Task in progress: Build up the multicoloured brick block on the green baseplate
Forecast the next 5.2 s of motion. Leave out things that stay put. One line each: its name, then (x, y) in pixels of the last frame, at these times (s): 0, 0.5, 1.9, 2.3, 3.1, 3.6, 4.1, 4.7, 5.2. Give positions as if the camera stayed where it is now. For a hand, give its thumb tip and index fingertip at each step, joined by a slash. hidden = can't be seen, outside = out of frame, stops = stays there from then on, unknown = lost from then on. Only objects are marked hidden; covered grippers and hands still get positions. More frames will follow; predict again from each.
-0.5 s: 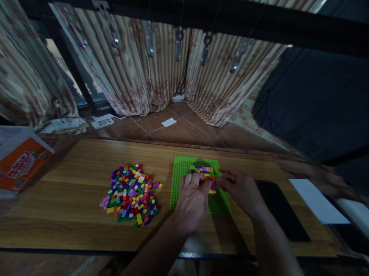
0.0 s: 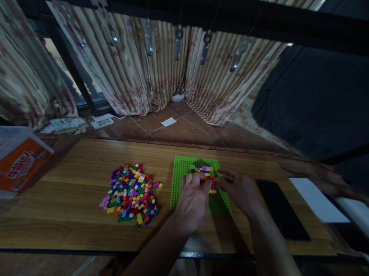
left hand: (209, 190)/(213, 185) (210, 191)/(213, 186) (146, 155)/(150, 152) (134, 156)/(135, 152) (129, 157)/(131, 153) (151, 159)/(155, 156) (201, 187)/(209, 181) (207, 187)/(212, 181) (207, 188)/(211, 181)
right hand: (217, 178)/(215, 173) (216, 178)/(215, 173) (186, 187)/(181, 184) (158, 199)/(151, 200) (160, 193)/(154, 197) (177, 184)/(168, 184) (214, 182)/(210, 176) (215, 180)/(213, 174) (212, 179)/(214, 173)

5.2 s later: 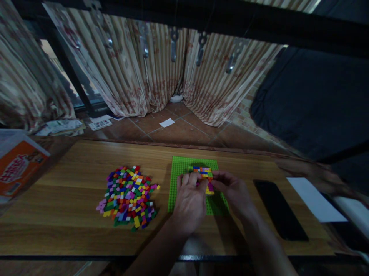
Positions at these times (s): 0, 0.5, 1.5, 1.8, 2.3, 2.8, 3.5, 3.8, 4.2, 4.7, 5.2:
small magenta brick: (154, 186) (154, 186) (154, 186) (154, 186) (154, 186) (149, 193) (216, 166) (209, 175) (206, 178) stops
left hand: (205, 189)/(209, 183) (207, 190)/(209, 184) (158, 161)/(162, 156) (139, 157)/(143, 153) (127, 158)/(133, 154) (126, 159)/(132, 154) (186, 183)/(192, 175) (196, 187)/(203, 178) (199, 187)/(208, 180) stops
right hand: (210, 181)/(212, 174) (210, 179)/(212, 174) (209, 172)/(208, 169) (171, 192)/(164, 191) (157, 192)/(150, 186) (153, 194)/(146, 195) (216, 169)/(215, 166) (212, 176)/(209, 175) (210, 179)/(206, 180) (213, 176)/(209, 173) (210, 178)/(207, 177)

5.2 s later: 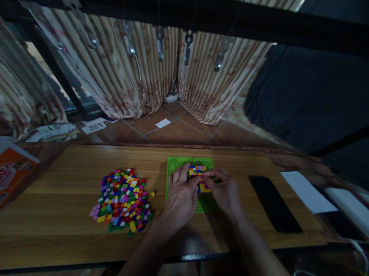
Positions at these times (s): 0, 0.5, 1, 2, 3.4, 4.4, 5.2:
small pink brick: hidden hidden hidden hidden (183, 179) (201, 175) hidden
left hand: (194, 186)/(202, 177) (195, 187)/(201, 178) (196, 186)/(201, 178) (120, 161)/(124, 157) (181, 176)/(185, 178) (200, 176)/(202, 177) (198, 177)/(201, 178)
right hand: (204, 176)/(202, 176) (202, 175)/(205, 174) (201, 174)/(205, 174) (158, 196)/(151, 197) (183, 179)/(182, 177) (214, 170)/(212, 171) (203, 174)/(204, 169)

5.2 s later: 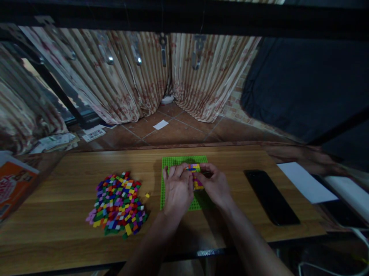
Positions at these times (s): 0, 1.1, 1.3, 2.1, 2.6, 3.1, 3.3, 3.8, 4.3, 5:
small magenta brick: hidden hidden hidden hidden hidden hidden hidden hidden (181, 170) (193, 177)
left hand: (191, 176)/(194, 176) (169, 168)/(173, 168) (140, 162)/(143, 161) (101, 166)/(107, 166) (94, 168)/(100, 169) (99, 168)/(104, 169) (98, 168)/(105, 168) (100, 168)/(105, 168) (140, 172)/(145, 170) (188, 185)/(194, 180)
right hand: (196, 172)/(197, 168) (209, 164)/(209, 164) (203, 168)/(202, 166) (141, 221)/(138, 217) (149, 198)/(145, 196) (147, 199)/(144, 199) (148, 198)/(144, 197) (147, 201)/(144, 203) (183, 170)/(182, 167) (198, 177)/(193, 179)

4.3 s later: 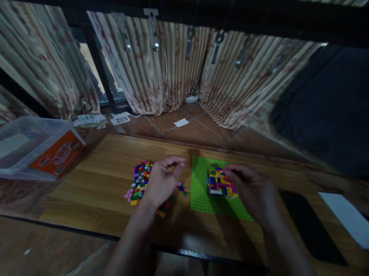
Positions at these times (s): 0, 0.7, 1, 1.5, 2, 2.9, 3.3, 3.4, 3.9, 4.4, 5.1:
small magenta brick: (225, 172) (230, 181) (232, 180) (232, 182) (232, 182) (232, 182) (232, 182) (232, 182) (233, 182) hidden hidden
left hand: (184, 164)/(188, 163) (225, 188)/(230, 184) (225, 187)/(230, 184) (225, 188)/(231, 184) (225, 188)/(231, 183) (225, 189)/(230, 184) (226, 188)/(230, 185) (226, 188)/(229, 185) (224, 187)/(230, 183) (183, 158)/(187, 154) (160, 152)/(162, 150)
right hand: (226, 172)/(223, 169) (235, 183)/(228, 183) (236, 182)/(228, 180) (233, 179)/(232, 173) (232, 179)/(232, 172) (232, 179)/(231, 172) (232, 179)/(231, 172) (232, 179)/(231, 172) (242, 174)/(240, 170) (219, 180)/(214, 178) (173, 205)/(164, 207)

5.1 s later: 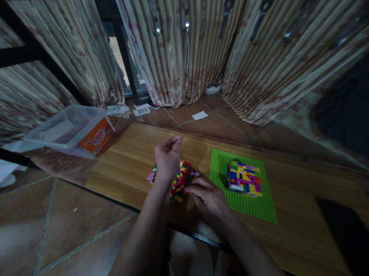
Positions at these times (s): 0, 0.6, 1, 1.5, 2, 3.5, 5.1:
small pinkish-red brick: hidden hidden hidden (192, 183) (235, 166) (253, 176) hidden
left hand: (181, 140)/(184, 138) (179, 141)/(182, 139) (181, 141)/(184, 140) (185, 142)/(188, 141) (221, 165)/(226, 165) (248, 182)/(254, 178) (203, 144)/(205, 144)
right hand: (191, 192)/(182, 193) (193, 191)/(187, 190) (192, 187)/(188, 186) (193, 184)/(191, 184) (236, 169)/(231, 163) (254, 177)/(252, 173) (254, 170)/(251, 167)

